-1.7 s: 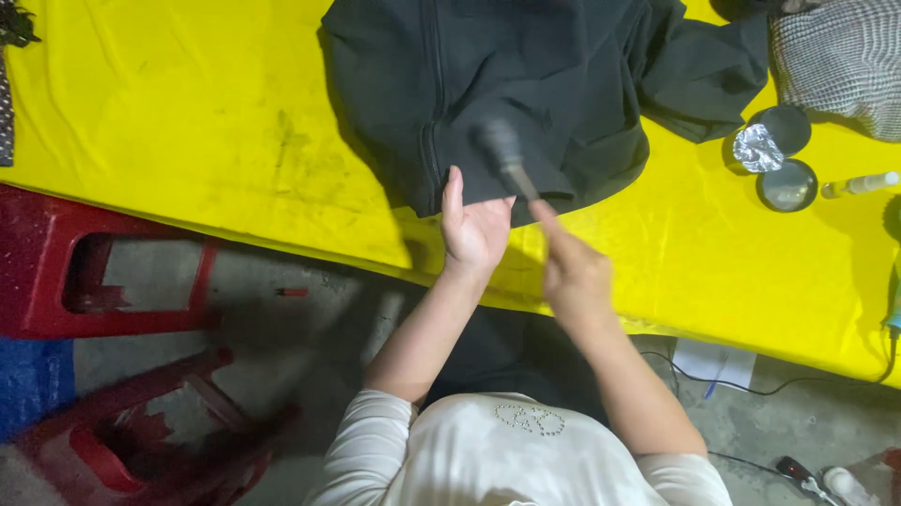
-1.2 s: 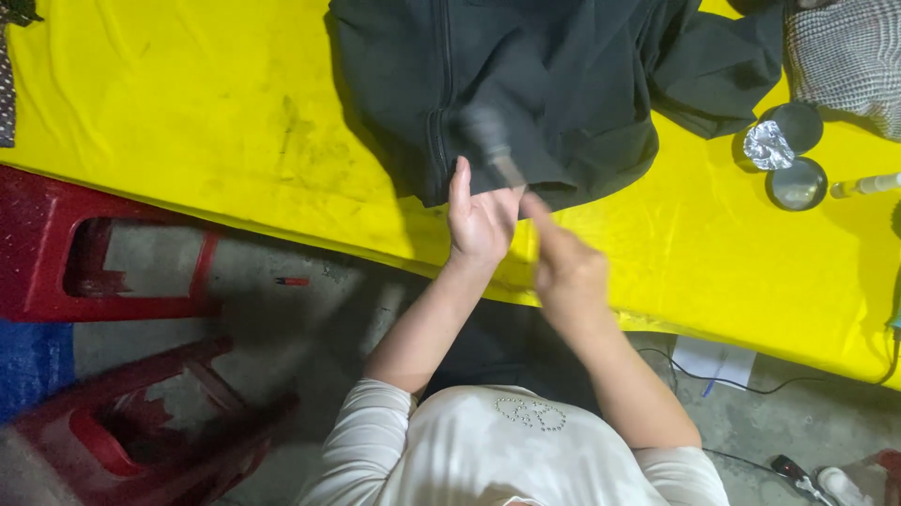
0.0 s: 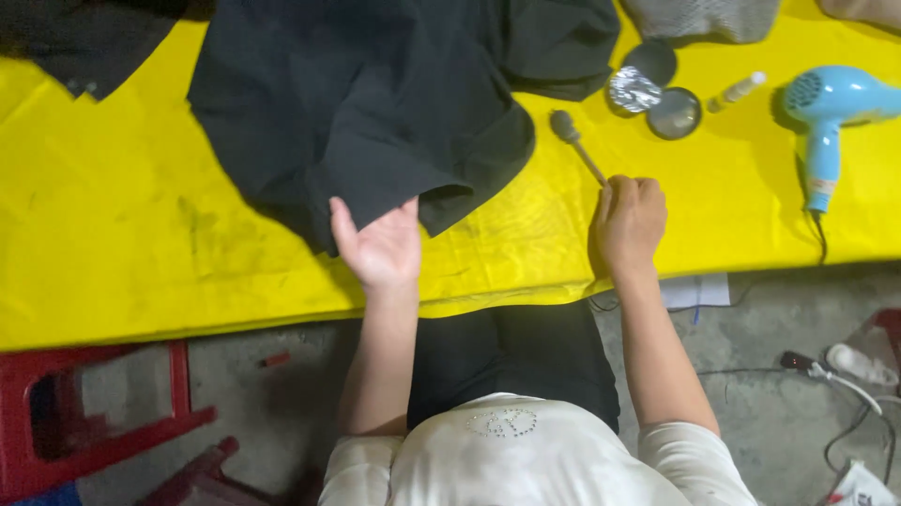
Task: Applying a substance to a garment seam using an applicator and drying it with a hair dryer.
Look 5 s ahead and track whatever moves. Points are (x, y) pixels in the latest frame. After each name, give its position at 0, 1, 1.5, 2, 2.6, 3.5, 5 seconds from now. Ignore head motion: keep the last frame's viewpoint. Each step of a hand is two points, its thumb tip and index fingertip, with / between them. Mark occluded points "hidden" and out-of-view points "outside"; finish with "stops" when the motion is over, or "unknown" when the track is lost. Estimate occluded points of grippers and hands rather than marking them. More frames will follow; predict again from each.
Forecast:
black zippered jacket: (373, 98) (351, 122) (331, 136) (346, 122) (373, 96) (376, 92) (355, 120)
small spray bottle with white top: (736, 91) (437, 139) (323, 146) (387, 185) (768, 71) (730, 81) (730, 81)
light blue hair dryer: (831, 112) (831, 112) (831, 112) (831, 112) (831, 112) (833, 106) (430, 198)
left hand: (329, 196)/(349, 162) (332, 208)/(352, 167) (402, 218)/(393, 192) (336, 207)/(365, 167) (351, 196)/(372, 156) (351, 193)/(369, 152) (341, 201)/(387, 163)
right hand: (605, 188)/(608, 187) (449, 171)/(417, 117) (321, 175)/(270, 140) (392, 191)/(360, 167) (758, 59)/(784, 50) (787, 153)/(838, 147) (499, 253)/(482, 219)

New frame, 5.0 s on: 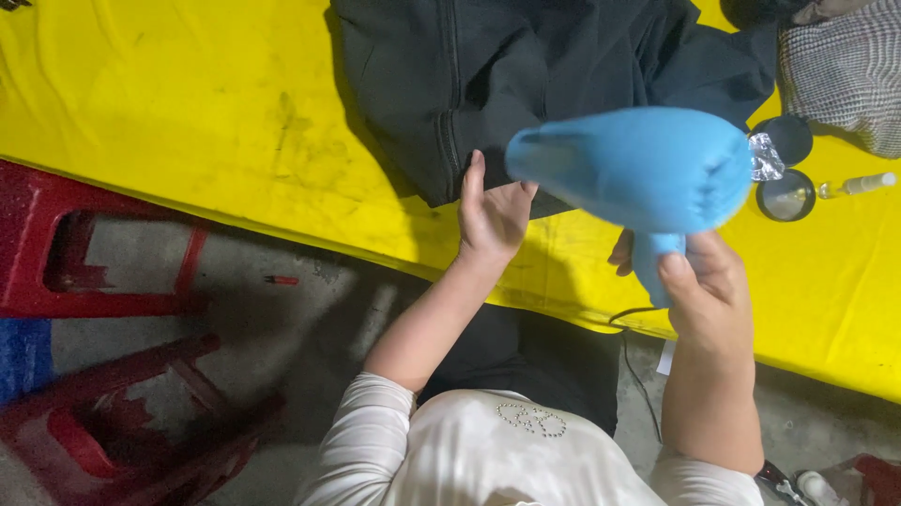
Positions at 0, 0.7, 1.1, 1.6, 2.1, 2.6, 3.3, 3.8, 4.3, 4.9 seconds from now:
black zippered jacket: (521, 77) (521, 81) (536, 72) (558, 61) (550, 70) (545, 70) (510, 81) (511, 86) (498, 73) (492, 77)
applicator stick with gray padded tip: (696, 210) (696, 210) (696, 210) (696, 210) (760, 217) (830, 178) (822, 188) (604, 173) (529, 84) (528, 76)
light blue hair dryer: (648, 176) (898, 226) outside (870, 297) stops
left hand: (476, 149)/(522, 131) (475, 147)/(501, 116) (474, 134)/(502, 110) (482, 58)/(514, 25) (501, 137)/(520, 112) (502, 143)/(521, 115) (442, 155)/(480, 130) (463, 173)/(484, 152) (435, 172)/(452, 142) (441, 174)/(464, 147)
right hand: (656, 255)/(634, 218) outside (882, 264)/outside (733, 245)/(765, 239) (772, 263)/(775, 262) (842, 203)/(844, 198) (853, 216)/(846, 203) (642, 218)/(633, 201) (568, 123)/(542, 112) (559, 115)/(536, 101)

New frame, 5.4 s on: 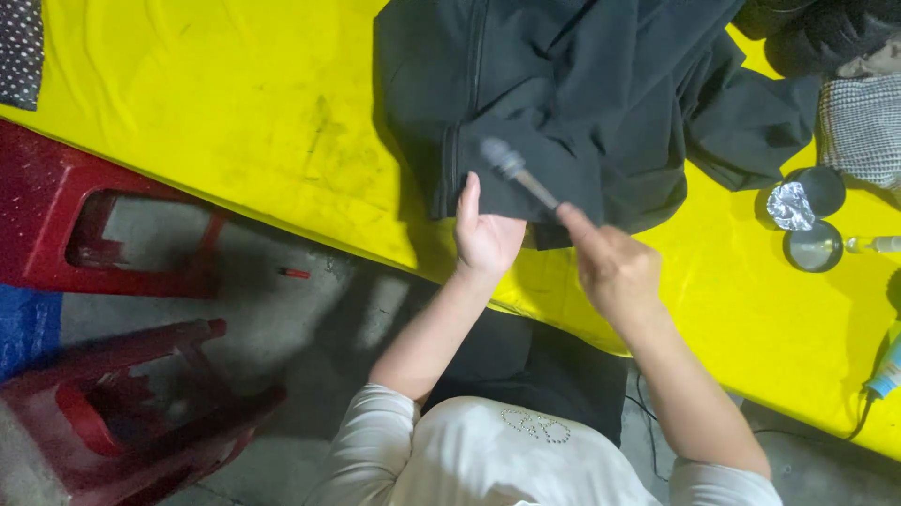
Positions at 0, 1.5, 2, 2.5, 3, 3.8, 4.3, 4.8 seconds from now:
black zippered jacket: (543, 107) (554, 142) (557, 148) (560, 153) (563, 146) (561, 145) (552, 140) (554, 139)
applicator stick with gray padded tip: (541, 193) (562, 249) (542, 243) (577, 209) (592, 198) (569, 202) (596, 243) (553, 275)
left hand: (467, 175)/(495, 146) (489, 202)/(526, 183) (495, 213)/(524, 187) (482, 211)/(510, 182) (480, 217)/(507, 188) (484, 225)/(511, 196) (485, 212)/(516, 180) (479, 216)/(507, 187)
right hand: (596, 226)/(571, 200) (590, 306)/(576, 274) (586, 306)/(574, 274) (603, 258)/(590, 228) (604, 255)/(593, 219) (593, 254)/(580, 221) (615, 301)/(603, 264) (595, 323)/(582, 293)

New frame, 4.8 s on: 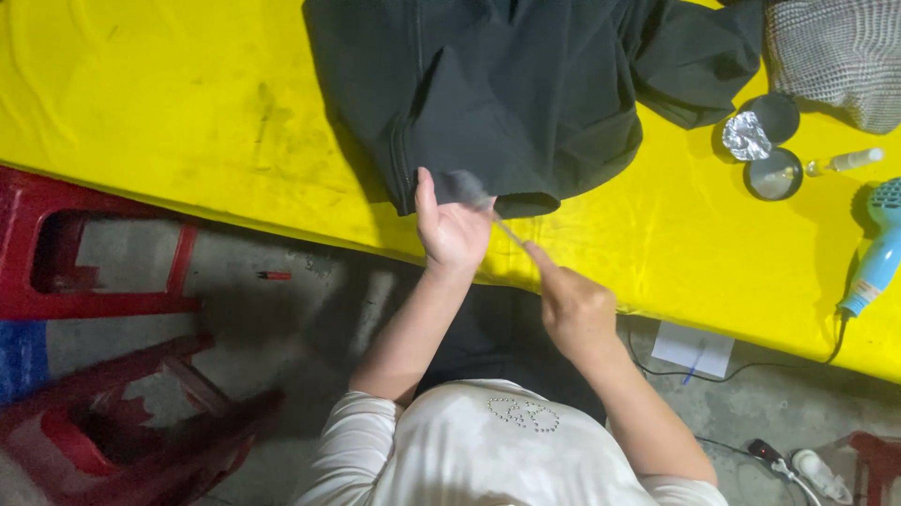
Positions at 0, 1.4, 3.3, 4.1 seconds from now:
black zippered jacket: (486, 87) (538, 52) (485, 78) (492, 76)
applicator stick with gray padded tip: (507, 229) (696, 177) stops
small spray bottle with white top: (846, 162) (846, 162) hidden (537, 71)
left hand: (423, 177)/(447, 143) (461, 157)/(482, 123) (438, 162)/(491, 148) (447, 160)/(490, 130)
right hand: (554, 272)/(536, 243) (822, 195)/(837, 194) (500, 111)/(506, 81) (540, 105)/(539, 68)

